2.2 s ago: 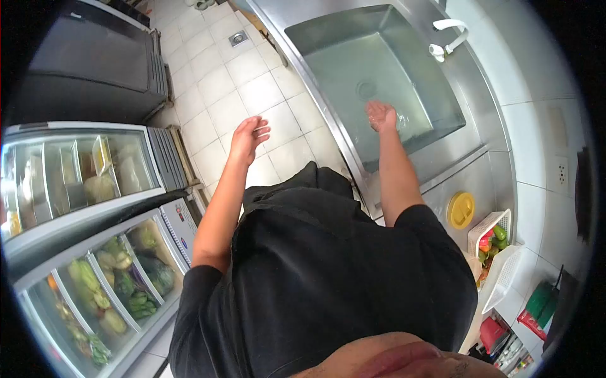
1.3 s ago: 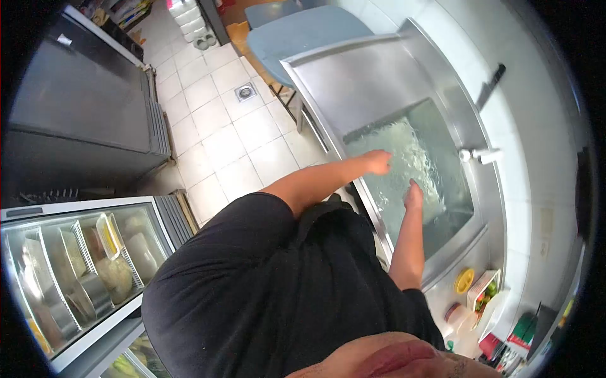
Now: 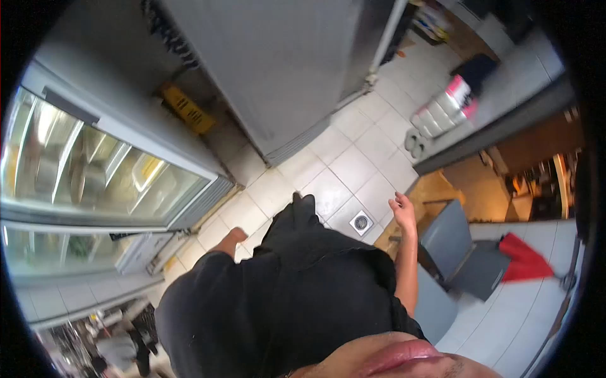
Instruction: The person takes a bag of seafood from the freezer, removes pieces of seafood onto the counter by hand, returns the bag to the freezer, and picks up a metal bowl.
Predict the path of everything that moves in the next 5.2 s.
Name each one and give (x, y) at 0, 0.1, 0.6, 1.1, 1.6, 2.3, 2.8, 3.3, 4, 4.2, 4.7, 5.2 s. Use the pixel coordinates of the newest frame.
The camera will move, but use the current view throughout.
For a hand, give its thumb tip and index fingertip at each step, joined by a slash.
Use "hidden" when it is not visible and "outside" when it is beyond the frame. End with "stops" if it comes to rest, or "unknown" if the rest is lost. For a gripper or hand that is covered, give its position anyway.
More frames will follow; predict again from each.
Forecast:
gray freezer door: (275, 66) (275, 66) (275, 66) (286, 24) (370, 20) (248, 190) outside stops
clear plastic bag of shrimp: hidden hidden hidden hidden (298, 89) (298, 89) (298, 89) (289, 97) (313, 105) (322, 110) (329, 117) (355, 200)
left hand: (248, 235)/(243, 232) (256, 219)/(250, 217) (270, 158)/(266, 158) (332, 200)/(328, 203) (352, 163)/(343, 164) (335, 240)/(333, 235) (326, 232)/(323, 232) (366, 208)/(368, 209) (373, 214)/(374, 216) (374, 216)/(374, 217) (387, 223)/(385, 224) (404, 234)/(398, 238)
right hand: (390, 200)/(397, 192) (386, 174)/(393, 165) (357, 21)/(367, 15) (365, 25)/(363, 21) (422, 95)/(419, 79) (392, 135)/(386, 131) (307, 94)/(305, 86) (290, 94)/(283, 87) (308, 90)/(308, 91) (322, 95)/(321, 95) (329, 108)/(330, 108) (352, 193)/(352, 198)

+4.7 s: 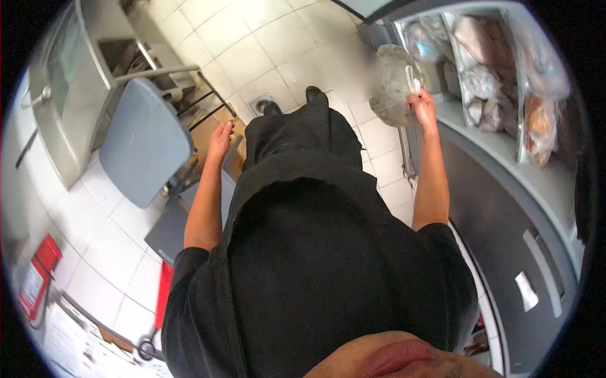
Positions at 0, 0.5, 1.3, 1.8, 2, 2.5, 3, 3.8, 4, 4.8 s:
clear plastic bag of shrimp: (396, 90) (254, 69) (127, 162) (113, 163) (125, 152) (127, 151) (123, 158) (118, 172) (116, 172) (124, 167)
left hand: (229, 122)/(232, 121) (201, 139)/(201, 131) (137, 183)/(135, 180) (116, 158)/(110, 161) (127, 157)/(124, 155) (128, 154)/(124, 153) (123, 165)/(125, 167) (126, 186)/(130, 189) (127, 194)/(130, 195) (124, 199)/(127, 196)
right hand: (409, 96)/(408, 97) (264, 65)/(257, 64) (114, 155)/(119, 148) (92, 172)/(97, 168) (110, 145)/(110, 142) (123, 147)/(121, 150) (113, 154)/(113, 150) (95, 156)/(95, 155) (83, 149)/(83, 149) (118, 170)/(120, 171)

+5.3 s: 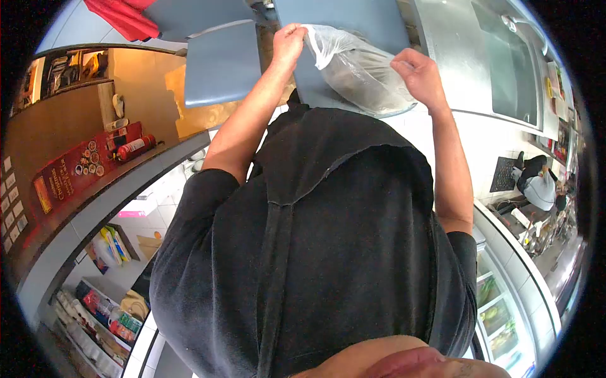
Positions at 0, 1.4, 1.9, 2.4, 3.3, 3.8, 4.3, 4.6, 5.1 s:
raw shrimp: hidden hidden hidden hidden hidden hidden (355, 77) (356, 74) (432, 69)
left hand: (304, 31)/(309, 31) (355, 50)/(353, 40) (330, 51)/(337, 47) (316, 61)/(324, 54) (314, 62)/(322, 55) (317, 62)/(322, 57) (318, 69)/(324, 64) (315, 63)/(321, 59) (309, 53)/(315, 49)
right hand: (395, 64)/(397, 64) (370, 33)/(364, 17) (381, 86)/(378, 70) (376, 119)/(374, 107) (360, 87)/(366, 77) (362, 88)/(368, 79) (363, 93)/(363, 83) (364, 89)/(366, 84) (442, 88)/(433, 86)

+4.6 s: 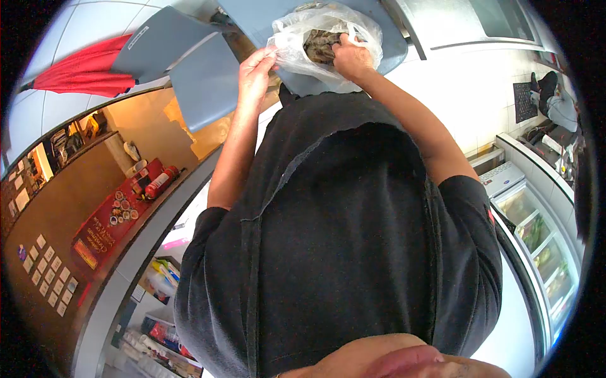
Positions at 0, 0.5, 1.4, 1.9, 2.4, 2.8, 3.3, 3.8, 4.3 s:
raw shrimp: (326, 45) (395, 10) (438, 20) stops
raw shrimp: hidden hidden (316, 45) (327, 55) (398, 25) (424, 23) (430, 21) stops
raw shrimp: hidden hidden hidden hidden hidden hidden (323, 47) (336, 48) (338, 46)
left hand: (272, 55)/(277, 48) (261, 48)/(267, 41) (267, 45)/(272, 39) (258, 49)/(263, 43) (272, 40)/(277, 33) (273, 42)/(278, 35) (269, 45)/(275, 40) (273, 52)/(278, 49) (271, 47)/(276, 44)
right hand: (340, 57)/(341, 52) (415, 27)/(406, 27) (327, 48)/(326, 41) (349, 52)/(349, 57) (424, 47)/(418, 46) (442, 34)/(440, 37) (335, 60)/(340, 58) (351, 51)/(358, 49) (350, 51)/(355, 50)

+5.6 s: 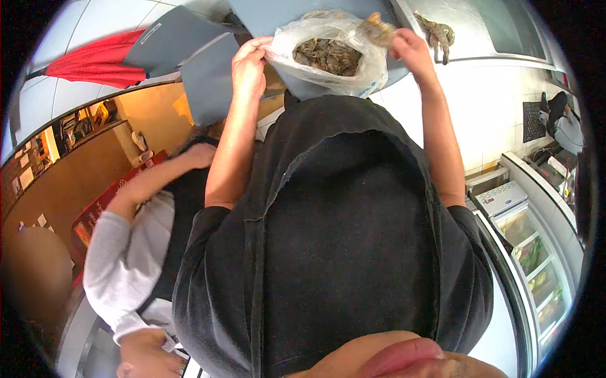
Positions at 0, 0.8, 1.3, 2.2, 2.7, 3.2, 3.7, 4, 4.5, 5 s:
clear plastic bag of shrimp: (329, 55) (336, 48) (330, 46) (312, 52) (312, 48) stops
raw shrimp: (376, 30) (427, 26) stops
raw shrimp: hidden hidden (310, 56) (382, 43) (457, 18) (440, 10) stops
raw shrimp: hidden hidden hidden hidden hidden (335, 62) (345, 56) (435, 25) (424, 18) (424, 18)
left hand: (263, 50)/(269, 39) (272, 46)/(272, 39) (266, 53)/(268, 46) (260, 43)/(262, 37) (263, 39)/(266, 32) stops
right hand: (391, 39)/(388, 42) (319, 65)/(319, 65) (304, 72)/(304, 61) (378, 40)/(376, 43) (457, 14)/(454, 17) (341, 62)/(345, 60) (357, 52)/(361, 52) (431, 26)/(430, 28) (341, 63)/(347, 62) (345, 63)/(354, 60)

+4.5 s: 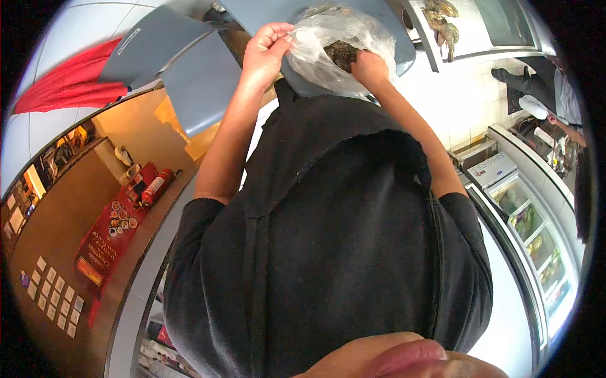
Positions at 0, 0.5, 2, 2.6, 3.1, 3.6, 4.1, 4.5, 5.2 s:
clear plastic bag of shrimp: (339, 51) (343, 54) (381, 49) (366, 47) (375, 49) (370, 50) (381, 53) (384, 54) (370, 55)
raw shrimp: (345, 57) (352, 57) (471, 27) stops
raw shrimp: hidden hidden hidden hidden (357, 33) (365, 44) (463, 42) (466, 44) (470, 46)
left hand: (289, 37)/(293, 28) (288, 39)/(293, 30) (343, 59)/(344, 52) (311, 29)/(318, 26) (326, 28)/(332, 24) (311, 33)/(318, 27) (325, 29)/(329, 24) (332, 36)/(336, 30) (312, 41)/(317, 36)
right hand: (355, 64)/(361, 61) (361, 63)/(368, 60) (417, 33)/(411, 26) (393, 86)/(390, 82) (369, 37)/(363, 27) (374, 48)/(366, 39) (464, 46)/(459, 36) (454, 37)/(456, 29) (362, 52)/(354, 40)

